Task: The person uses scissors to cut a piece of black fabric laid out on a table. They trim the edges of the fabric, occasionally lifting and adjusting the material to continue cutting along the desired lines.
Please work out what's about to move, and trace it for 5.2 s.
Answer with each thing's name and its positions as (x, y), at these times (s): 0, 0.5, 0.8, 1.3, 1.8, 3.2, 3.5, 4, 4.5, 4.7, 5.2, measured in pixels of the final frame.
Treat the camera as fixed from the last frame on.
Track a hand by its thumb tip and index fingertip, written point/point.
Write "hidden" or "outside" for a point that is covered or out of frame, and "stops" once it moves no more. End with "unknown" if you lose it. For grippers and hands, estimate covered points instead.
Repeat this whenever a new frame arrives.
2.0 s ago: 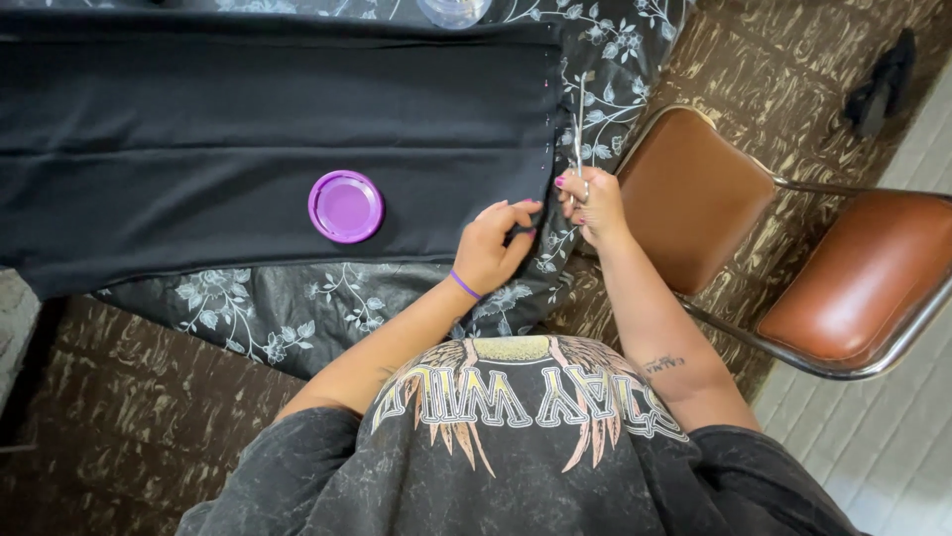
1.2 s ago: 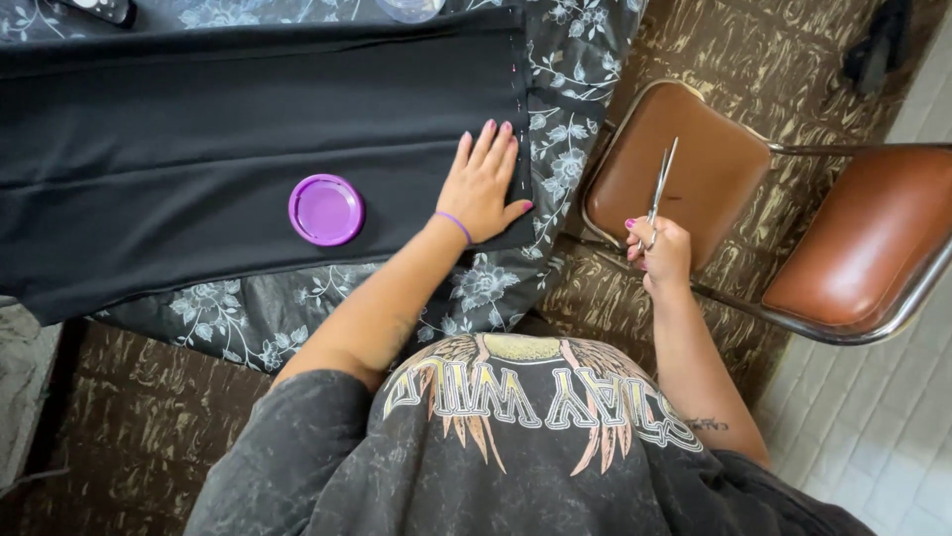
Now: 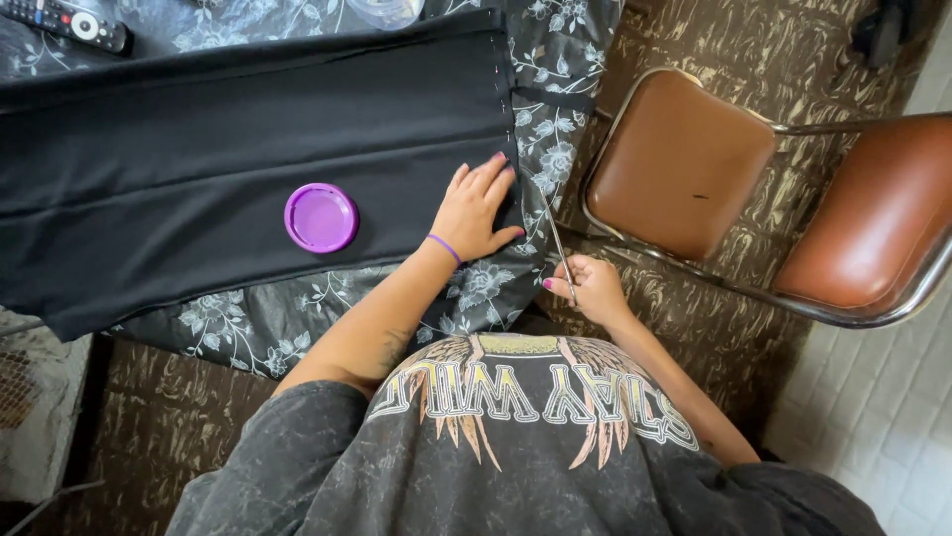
metal scissors: (559, 249) (564, 253) (566, 252) (565, 250) (557, 255) (526, 230) (537, 200) (517, 134) (514, 118) (516, 123) (515, 130)
large black fabric piece: (256, 171) (256, 171) (256, 167) (251, 167) (253, 170) (253, 173) (250, 173) (240, 175) stops
left hand: (520, 234)/(511, 168) (505, 238)/(521, 205) (491, 206)/(502, 182) (438, 179)/(435, 170) (499, 214)/(496, 203) (519, 233)/(520, 227) (514, 227)/(515, 221) stops
right hand: (548, 283)/(557, 276) (551, 286)/(560, 280) (552, 285)/(560, 279) (551, 285)/(558, 279) (542, 286)/(549, 286) (515, 264)/(517, 264) (526, 230)/(528, 234) (497, 152)/(510, 169) (496, 140)/(509, 159) (504, 143)/(514, 159) (498, 149)/(509, 160)

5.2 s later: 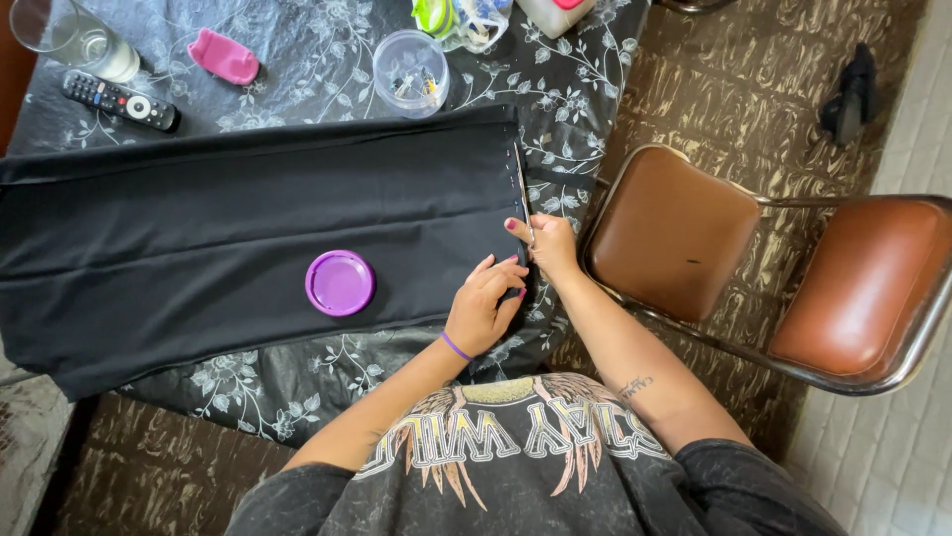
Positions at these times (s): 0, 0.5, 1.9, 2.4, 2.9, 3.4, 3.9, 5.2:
metal scissors: (525, 201) (530, 195) (526, 178) (537, 193) (538, 188) (528, 182) (520, 170) (521, 164)
large black fabric piece: (265, 241) (264, 240) (264, 242) (273, 243) (286, 242) (284, 236) (281, 232) (278, 228)
left hand: (521, 292)/(522, 289) (521, 291)/(522, 288) (528, 306)/(521, 289) (500, 134)/(499, 87) (513, 135)/(511, 110) (510, 133)/(510, 117) (503, 136)/(506, 113) (503, 126)/(504, 116)
right hand: (509, 218)/(518, 227) (514, 208)/(522, 231) (509, 190)/(517, 210) (523, 207)/(525, 222) (527, 210)/(528, 222) (512, 220)/(526, 218) (502, 214)/(526, 204) (499, 209)/(534, 210)

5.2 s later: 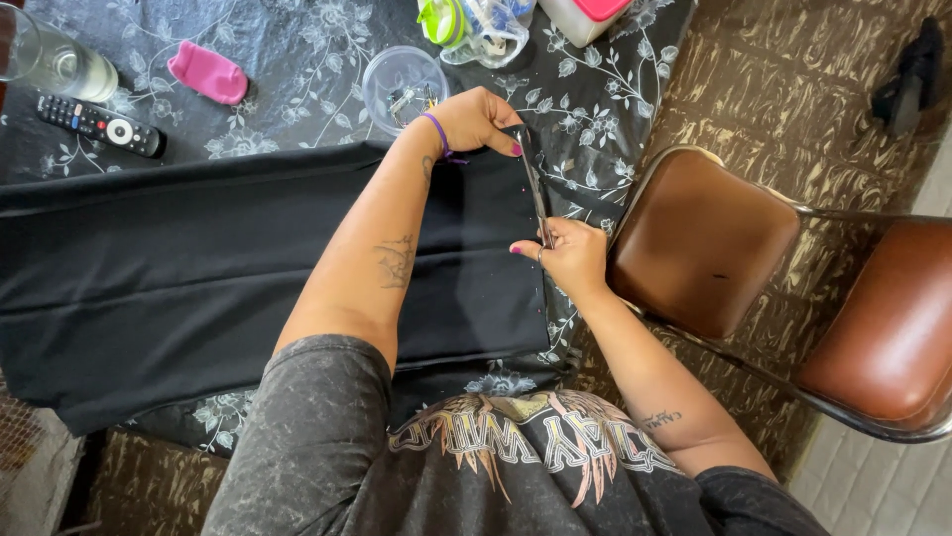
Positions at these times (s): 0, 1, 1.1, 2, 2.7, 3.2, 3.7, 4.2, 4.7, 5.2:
metal scissors: (537, 197) (534, 185) (533, 185) (536, 178) (537, 179) (537, 172) (561, 190) (538, 199) (534, 186) (535, 182)
right hand: (511, 246)/(549, 247) (503, 235)/(547, 235) (503, 234)/(548, 235) (502, 227)/(547, 225) (506, 231)/(542, 221) (511, 223)/(543, 215) (527, 237)/(558, 231) (514, 244)/(543, 227) (502, 237)/(547, 230) (508, 231)/(553, 234)

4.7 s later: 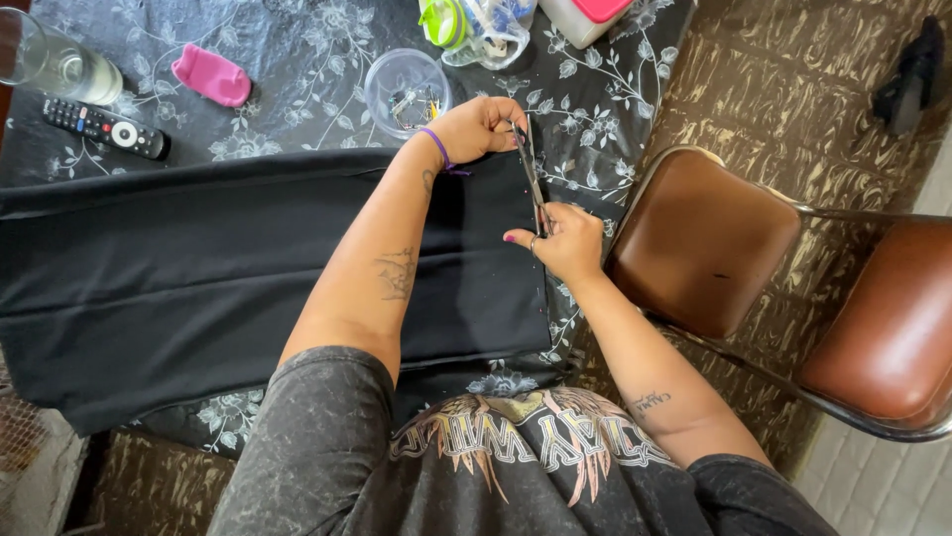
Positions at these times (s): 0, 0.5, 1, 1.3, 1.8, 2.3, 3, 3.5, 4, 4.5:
metal scissors: (534, 186) (535, 182) (537, 182) (536, 180) (569, 191) (575, 304) (463, 441) (416, 398) (428, 347) (429, 346)
thin black fabric strip: (586, 198) (586, 198) (586, 198) (586, 198) (586, 198) (586, 198) (586, 198) (586, 198) (573, 206) (569, 136)
left hand: (516, 142)/(524, 138) (519, 143)/(525, 138) (521, 156)/(526, 144) (525, 158)/(529, 148) (513, 129)/(515, 105) (458, 336)/(460, 331) (481, 447)/(491, 419) (430, 388)/(441, 399) (428, 335)/(449, 346) (431, 331)/(450, 345)
right hand: (503, 237)/(548, 230) (509, 231)/(554, 233) (510, 233)/(544, 216) (507, 230)/(544, 216) (531, 235)/(579, 244) (549, 338)/(568, 332) (464, 517)/(490, 484) (508, 465)/(500, 444) (575, 259)/(582, 215) (589, 129)/(583, 117)

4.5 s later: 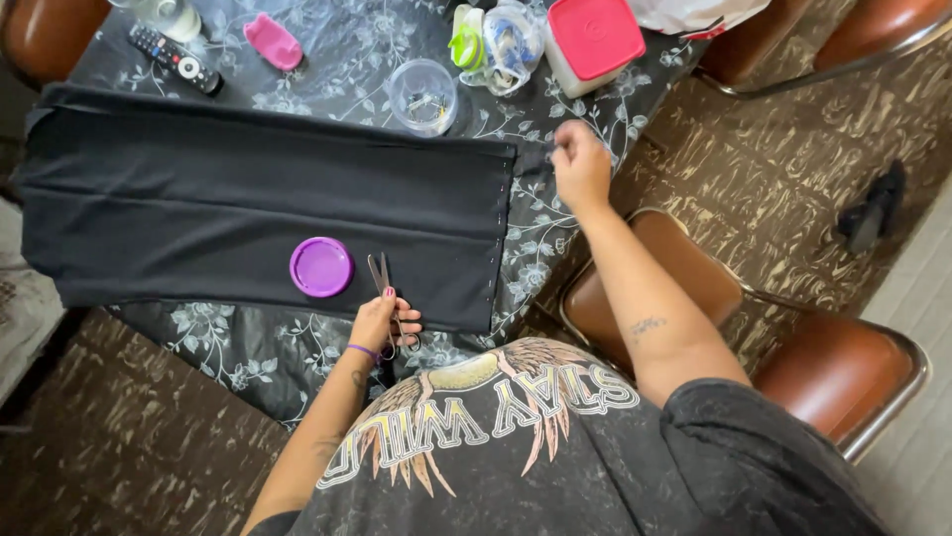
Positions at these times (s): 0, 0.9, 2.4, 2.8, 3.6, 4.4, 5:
metal scissors: (388, 301) (390, 296) (391, 299) (389, 298) (416, 312) (536, 364) (535, 361)
thin black fabric strip: (541, 155) (539, 116) (529, 153) stops
left hand: (393, 287)/(407, 306) (395, 284)/(410, 304) (396, 285)/(410, 304) (396, 288)/(409, 305) (422, 311)/(437, 311) (466, 333)/(481, 303) (403, 282)/(393, 265)
right hand: (556, 152)/(553, 141) (551, 127)/(553, 117) (509, 199)/(519, 204) (508, 222)/(525, 220) (471, 345)/(475, 330) (515, 379)/(515, 365) (515, 380)/(515, 365)

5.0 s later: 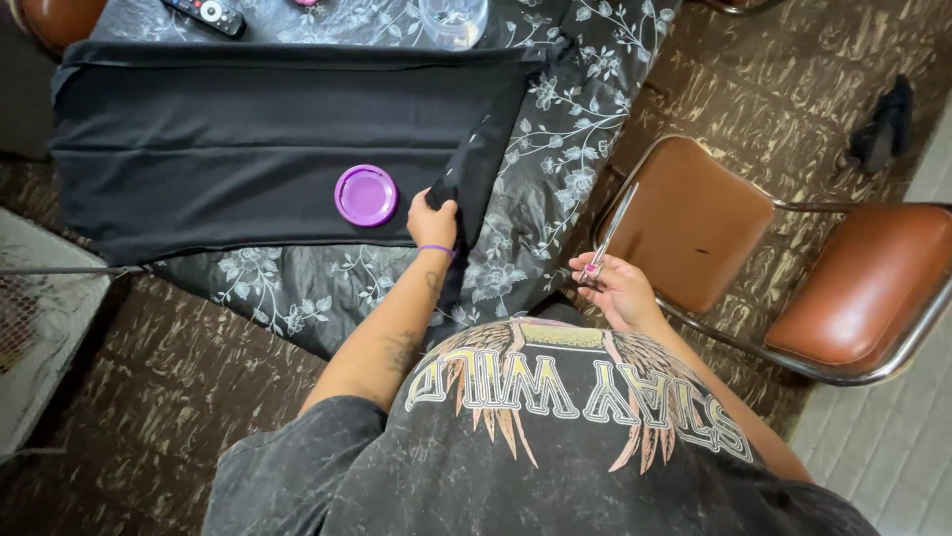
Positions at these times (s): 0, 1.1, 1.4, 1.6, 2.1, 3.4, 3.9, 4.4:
metal scissors: (604, 246) (587, 157) (515, 77) (492, 45) (474, 47) (478, 20) (541, 61) (516, 174)
large black fabric piece: (286, 149) (286, 149) (285, 158) (291, 166) (307, 185) (317, 182) (309, 165) (297, 169)
left hand: (449, 204)/(436, 190) (439, 223)/(431, 207) (447, 240)/(437, 228) (446, 247)/(436, 235) (457, 245)/(446, 236) (460, 249)/(452, 241) (434, 164)/(425, 163) (474, 117)/(470, 115)
right hand: (586, 268)/(582, 257) (562, 199)/(580, 187) (529, 115)/(538, 95) (508, 79)/(516, 55) (502, 56)/(501, 46) (499, 57)/(508, 37) (531, 110)/(538, 94) (501, 198)/(507, 199)

